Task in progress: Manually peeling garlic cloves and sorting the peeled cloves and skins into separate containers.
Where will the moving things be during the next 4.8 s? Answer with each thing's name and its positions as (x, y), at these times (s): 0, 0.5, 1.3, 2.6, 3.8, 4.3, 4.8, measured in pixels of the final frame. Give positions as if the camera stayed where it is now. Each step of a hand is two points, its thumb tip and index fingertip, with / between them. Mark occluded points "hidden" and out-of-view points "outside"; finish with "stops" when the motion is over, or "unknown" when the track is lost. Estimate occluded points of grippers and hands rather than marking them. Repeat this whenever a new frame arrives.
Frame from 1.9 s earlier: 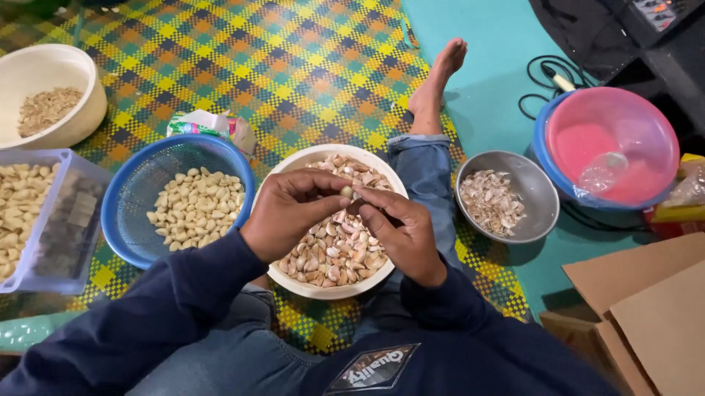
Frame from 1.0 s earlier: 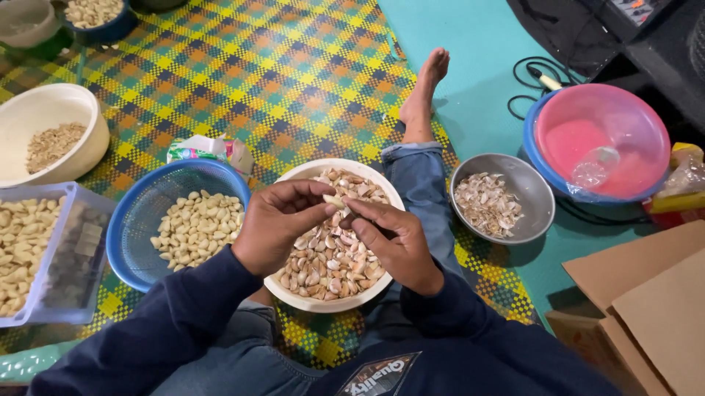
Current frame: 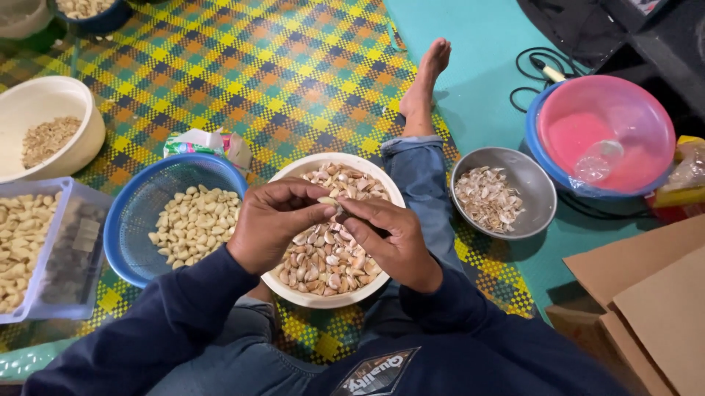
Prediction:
small knife with red-tipped handle: (342, 217) (341, 217) (340, 221) (338, 221) (342, 215) (344, 220) (458, 191)
garlic clove: (329, 201) (330, 202) (331, 208) (332, 207) (330, 203) (332, 207) (272, 200)
left hand: (338, 211)/(327, 192) (336, 212)/(327, 189) (340, 219)/(333, 196) (338, 220)/(329, 195) (333, 212)/(323, 194) (336, 217)/(329, 199) (274, 205)/(284, 187)
right hand: (345, 222)/(340, 199) (345, 225)/(339, 202) (345, 229)/(339, 206) (342, 226)/(336, 205) (346, 223)/(344, 201) (346, 222)/(344, 206) (391, 187)/(388, 170)

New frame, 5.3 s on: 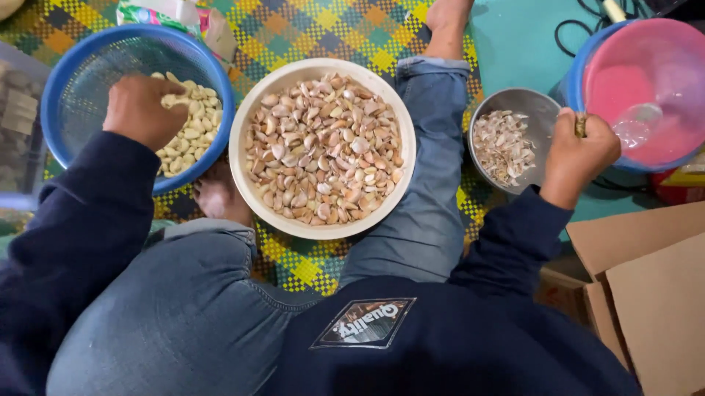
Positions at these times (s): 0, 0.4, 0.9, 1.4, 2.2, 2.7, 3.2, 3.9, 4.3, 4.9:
small knife with red-tipped handle: (580, 125) (548, 117) (469, 146) (404, 170) (367, 131) (412, 156) (411, 174) (372, 172) (368, 169) (368, 154)
garlic clove: hidden hidden hidden hidden (341, 122) (376, 149) (369, 148) (366, 154) (363, 152) (362, 145)
left hand: (179, 106)/(183, 93) (289, 85)/(289, 67) (346, 146)/(361, 128) (345, 144)/(353, 123) (335, 127)/(339, 93) (379, 177)/(380, 129) (374, 164)/(369, 129) (359, 162)/(364, 140) (355, 158)/(361, 146) (351, 149)/(354, 140)
right hand: (572, 115)/(579, 147) (537, 114)/(534, 103) (345, 136)/(352, 137) (357, 141)/(351, 132) (338, 126)/(341, 112) (380, 149)/(380, 132) (428, 163)/(380, 138) (384, 181)/(375, 135) (376, 177)/(366, 137) (374, 165)/(367, 125)

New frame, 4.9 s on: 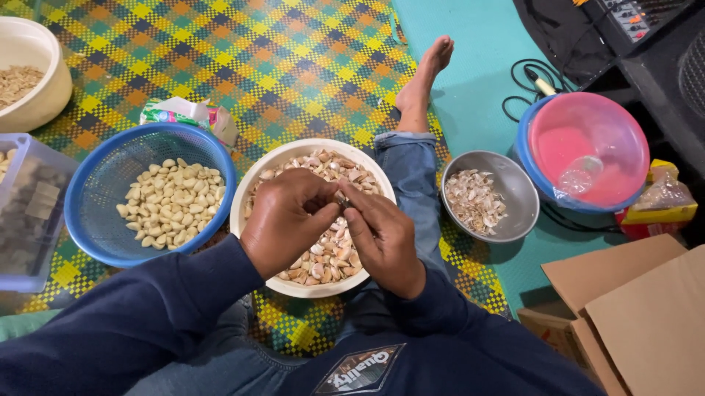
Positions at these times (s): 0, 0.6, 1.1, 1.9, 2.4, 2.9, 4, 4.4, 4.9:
small knife with red-tipped handle: (344, 204) (338, 199) hidden hidden (348, 211) (340, 198) hidden hidden (376, 231)
left hand: (333, 203)/(335, 196) (329, 199)/(331, 193) (335, 201)/(338, 188) (338, 199)/(342, 177) (339, 201)/(341, 191) (329, 196)/(331, 188) (331, 196)/(330, 190) (327, 194)/(325, 193) (338, 198)/(344, 190)
right hand: (349, 211)/(342, 182) (342, 206)/(337, 183) (356, 198)/(351, 179) (364, 191)/(364, 169) (352, 216)/(347, 189) (345, 205)/(340, 183) (345, 206)/(340, 182) (341, 199)/(337, 184) (360, 195)/(348, 188)

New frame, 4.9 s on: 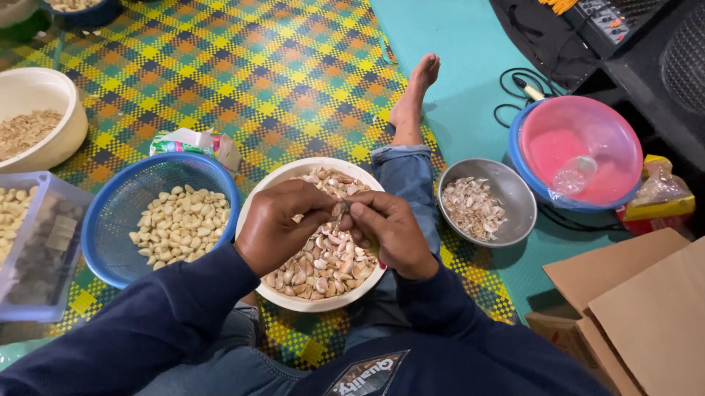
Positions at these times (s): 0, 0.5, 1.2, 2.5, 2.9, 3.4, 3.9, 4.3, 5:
small knife with red-tipped handle: (371, 240) (358, 237) (364, 225) hidden hidden (365, 237) (405, 211) (451, 200) (511, 186)
garlic clove: (338, 210) (336, 195) (334, 200) (332, 204) (338, 202) (337, 198) (330, 192) (332, 191) (337, 197)
left hand: (332, 211)/(336, 203) (339, 202)/(331, 175) (340, 213)/(332, 180) (335, 210)/(327, 201) (339, 208)/(333, 199) (346, 211)/(335, 198) (331, 200)/(330, 178) (334, 195)/(335, 175) (341, 206)/(336, 184)
right hand: (354, 207)/(342, 201) (354, 200)/(344, 194) (363, 205)/(355, 187) (340, 214)/(336, 200) (348, 205)/(340, 196) (354, 206)/(345, 198) (397, 171)/(394, 160) (500, 175)/(493, 182) (504, 186)/(505, 193)

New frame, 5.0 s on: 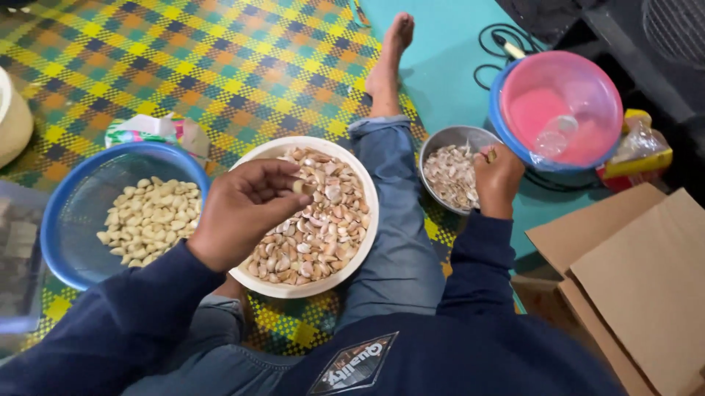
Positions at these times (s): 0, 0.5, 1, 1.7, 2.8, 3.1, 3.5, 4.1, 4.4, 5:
small knife with red-tipped handle: (491, 156) (430, 176) (310, 214) (305, 206) (351, 228) (371, 209) (351, 235) (352, 236) (326, 199) (325, 204)
left hand: (306, 198)/(299, 174) (308, 206)/(297, 187) (305, 207)/(296, 192) (301, 206)/(293, 200) (307, 198)/(295, 179) (301, 194)/(295, 170) (309, 196)/(298, 173) (306, 203)/(299, 180) (313, 202)/(298, 174) (314, 201)/(298, 170)
right hand: (484, 156)/(485, 164) (351, 207)/(333, 182) (319, 217)/(303, 186) (309, 215)/(300, 184) (343, 191)/(334, 169) (360, 172)/(350, 145) (333, 204)/(324, 175) (333, 203)/(325, 179) stops

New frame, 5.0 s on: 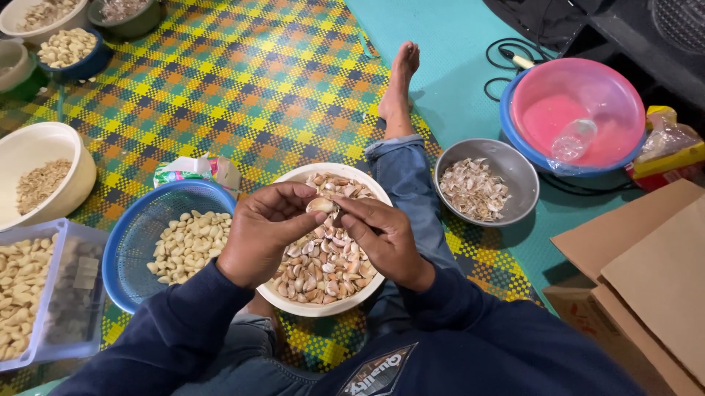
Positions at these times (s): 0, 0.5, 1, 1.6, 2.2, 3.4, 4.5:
white bowl of unpeeled garlic: (323, 240) (323, 240) (323, 240) (323, 240) (323, 240) (323, 240) (301, 212)
small knife with red-tipped handle: (338, 219) (339, 219) (343, 218) (445, 190) (507, 173) (496, 171) (339, 248)
garlic clove: (321, 206) (322, 205) (317, 206) (313, 208) (317, 208) (266, 217) (216, 227)
left hand: (329, 217)/(314, 191) (325, 217)/(313, 194) (327, 221)/(307, 197) (325, 226)/(316, 197) (324, 226)/(323, 192) (274, 230)/(271, 211) (226, 239)/(212, 220)
right hand: (343, 218)/(333, 198) (349, 217)/(339, 196) (351, 215)/(341, 194) (451, 156)/(451, 132) (502, 167)/(502, 183) (486, 172)/(497, 158) (291, 288)/(288, 277)

